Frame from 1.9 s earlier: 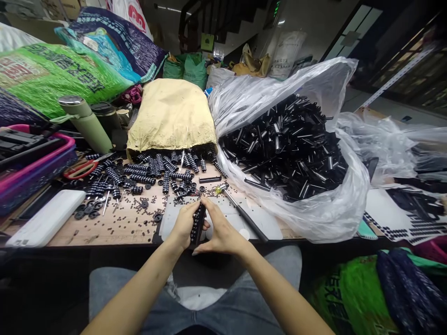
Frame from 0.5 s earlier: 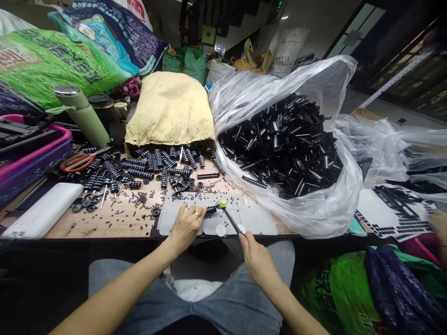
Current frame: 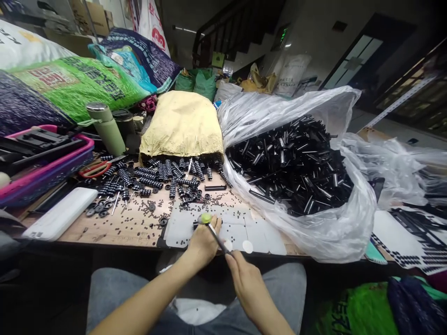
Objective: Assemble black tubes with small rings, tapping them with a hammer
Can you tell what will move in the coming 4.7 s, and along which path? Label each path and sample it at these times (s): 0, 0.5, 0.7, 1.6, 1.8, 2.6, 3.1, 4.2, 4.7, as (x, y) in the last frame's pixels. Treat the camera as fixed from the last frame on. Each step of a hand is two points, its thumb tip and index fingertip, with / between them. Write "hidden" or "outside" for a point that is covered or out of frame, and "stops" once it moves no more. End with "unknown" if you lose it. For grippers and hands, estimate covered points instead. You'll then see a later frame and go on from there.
small hammer with yellow-green head: (223, 248) (255, 224) (266, 233) (266, 233) (266, 233) (266, 233) (266, 233) (216, 247) (255, 228)
black ringed roller: hidden hidden hidden (205, 210) (202, 210) (205, 227) (215, 224) hidden hidden
black tube shell: (215, 188) (215, 188) (215, 188) (213, 208) (214, 210) (210, 225) (218, 221) hidden hidden
left hand: (218, 236)/(220, 221) (187, 174)/(179, 176) (189, 179)/(187, 179) (215, 212)/(212, 213) (210, 208)/(209, 207) (213, 206)/(215, 209) (213, 228)/(219, 214) (220, 235)/(222, 220) (189, 199)/(184, 186)
right hand: (228, 256)/(226, 263) (254, 224)/(257, 226) (233, 201)/(228, 198) (207, 226)/(216, 192) (208, 224)/(220, 193) (203, 248)/(213, 202) (213, 235)/(220, 211) (217, 250)/(216, 256) (255, 227)/(259, 231)

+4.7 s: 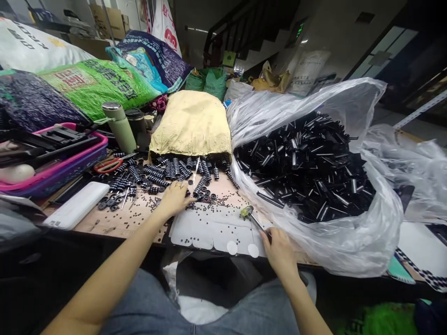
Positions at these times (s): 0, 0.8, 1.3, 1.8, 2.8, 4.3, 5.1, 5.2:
small hammer with yellow-green head: (262, 231) (273, 243) stops
black ringed roller: hidden (186, 206) (171, 209) (168, 212) hidden (213, 220) (215, 232) (221, 226)
black tube shell: hidden hidden hidden hidden hidden (230, 226) (220, 229) (225, 224)
left hand: (195, 198)/(190, 184) (189, 217)/(193, 206) (176, 209)/(179, 204) (171, 199)/(176, 209) (161, 190)/(159, 186) (222, 204)/(223, 206) (226, 216)/(227, 214) (227, 228)/(228, 213)
right hand: (263, 230)/(266, 235) (200, 189)/(201, 188) (200, 202)/(200, 196) (180, 217)/(178, 218) (185, 209)/(182, 208) (220, 246)/(237, 203) (212, 247)/(226, 210) (215, 238)/(227, 211)

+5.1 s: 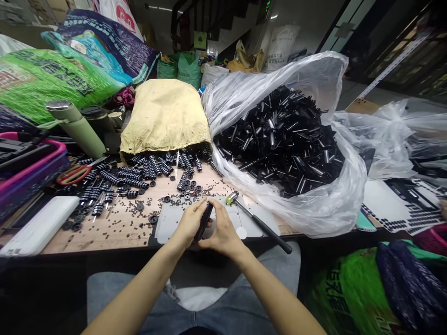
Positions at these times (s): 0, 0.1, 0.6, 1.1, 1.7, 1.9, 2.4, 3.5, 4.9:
small hammer with yellow-green head: (260, 222) (260, 222) (250, 221) (203, 239) (253, 226) stops
black ringed roller: (201, 223) (207, 216) (203, 219) hidden hidden hidden hidden hidden hidden
black ringed roller: hidden hidden hidden hidden hidden hidden (197, 194) (187, 213) (198, 224)
black tube shell: hidden hidden hidden hidden hidden (246, 168) (227, 184) (212, 233) (203, 222)
left hand: (210, 206)/(212, 204) (213, 218)/(213, 203) (197, 222)/(207, 213) (214, 232)/(214, 211) (186, 175)/(186, 174) (187, 179)/(187, 174) (209, 195)/(205, 194) (188, 221)/(187, 206) (203, 200)/(207, 204)
right hand: (200, 238)/(209, 200) (203, 230)/(211, 200) (250, 225)/(250, 232) (211, 240)/(215, 249) (250, 195)/(251, 196) (250, 164)/(247, 165) (228, 179)/(223, 181) (207, 252)/(215, 208) (198, 249)/(206, 199)

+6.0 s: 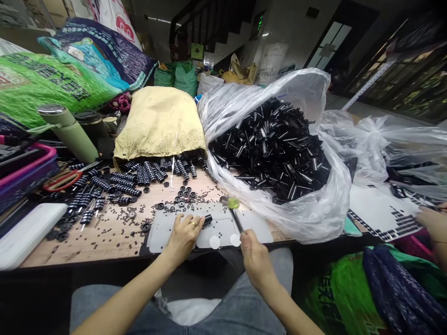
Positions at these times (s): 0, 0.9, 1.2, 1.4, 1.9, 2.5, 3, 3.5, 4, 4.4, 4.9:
small hammer with yellow-green head: (241, 231) (247, 219) (254, 230) (254, 230) (254, 230) (254, 230) (254, 230) (254, 230) (254, 230) (254, 230) (245, 225)
black ringed roller: (200, 222) (208, 266) hidden hidden hidden hidden hidden hidden hidden hidden hidden
black tube shell: (205, 220) (208, 263) hidden hidden hidden hidden hidden hidden hidden hidden hidden
black ringed roller: hidden hidden hidden hidden (201, 195) (192, 219) (196, 230) (197, 237) (197, 235) (204, 228) (200, 224)
black tube shell: hidden hidden hidden (244, 178) (225, 195) (214, 227) (203, 230) (202, 233) (202, 231) (207, 224) (205, 221)
left hand: (194, 229)/(206, 219) (205, 202)/(202, 190) (187, 168)/(180, 165) (188, 175)/(186, 170) (212, 192)/(209, 188) (198, 201)/(201, 201) (203, 207)/(207, 213) (206, 212)/(207, 220) (206, 212)/(208, 222) (209, 223)/(210, 214) (194, 229)/(205, 220)
right hand: (241, 234)/(239, 243) (248, 222)/(251, 230) (251, 196)/(248, 196) (250, 175)/(247, 174) (227, 197)/(227, 200) (204, 248)/(213, 206) (190, 268)/(208, 204) (199, 257)/(207, 210) (194, 256)/(206, 211) (196, 242)/(207, 210) (247, 228)/(247, 234)

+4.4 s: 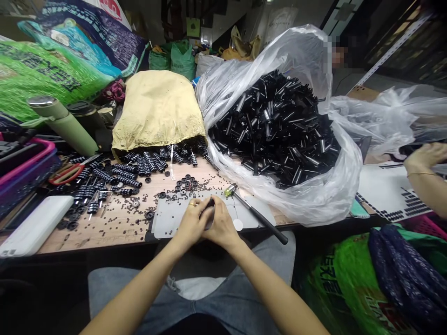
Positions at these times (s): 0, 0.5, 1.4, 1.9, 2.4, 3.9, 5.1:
small hammer with yellow-green head: (257, 214) (247, 209) (225, 210) (235, 213) (237, 209) (237, 209) (245, 211)
black ringed roller: (206, 213) (202, 210) (213, 221) hidden hidden hidden hidden
black tube shell: (209, 209) (207, 207) (217, 220) hidden hidden hidden hidden
black ringed roller: hidden hidden hidden hidden (155, 187) (187, 213) (194, 211)
black tube shell: hidden hidden hidden hidden hidden (204, 216) (199, 208)
left hand: (211, 209)/(212, 199) (197, 214)/(208, 206) (208, 224)/(218, 215) (130, 177)/(128, 177) (158, 179)/(160, 173) (189, 198)/(194, 193) (190, 214)/(200, 206)
right hand: (199, 226)/(209, 196) (250, 212)/(250, 218) (234, 212)/(237, 220) (227, 196)/(230, 194) (228, 150)/(231, 145) (194, 241)/(212, 191) (238, 206)/(243, 203)

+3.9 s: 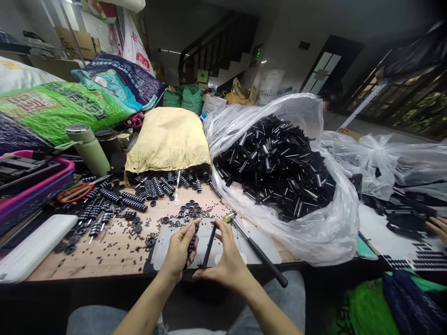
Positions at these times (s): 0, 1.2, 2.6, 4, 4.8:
small hammer with yellow-green head: (256, 248) (249, 243) (248, 242) (256, 249) (256, 249)
black tube shell: (209, 246) (202, 237) hidden hidden hidden
black ringed roller: hidden hidden hidden (199, 230) (190, 239)
black tube shell: hidden hidden hidden (206, 233) (211, 246)
left hand: (195, 225)/(199, 220) (192, 243)/(203, 235) (139, 201)/(137, 200) (208, 245)/(208, 233) (195, 220)/(201, 217)
right hand: (197, 275)/(217, 219) (241, 237)/(246, 235) (241, 232)/(245, 231) (197, 264)/(206, 217) (206, 275)/(215, 222)

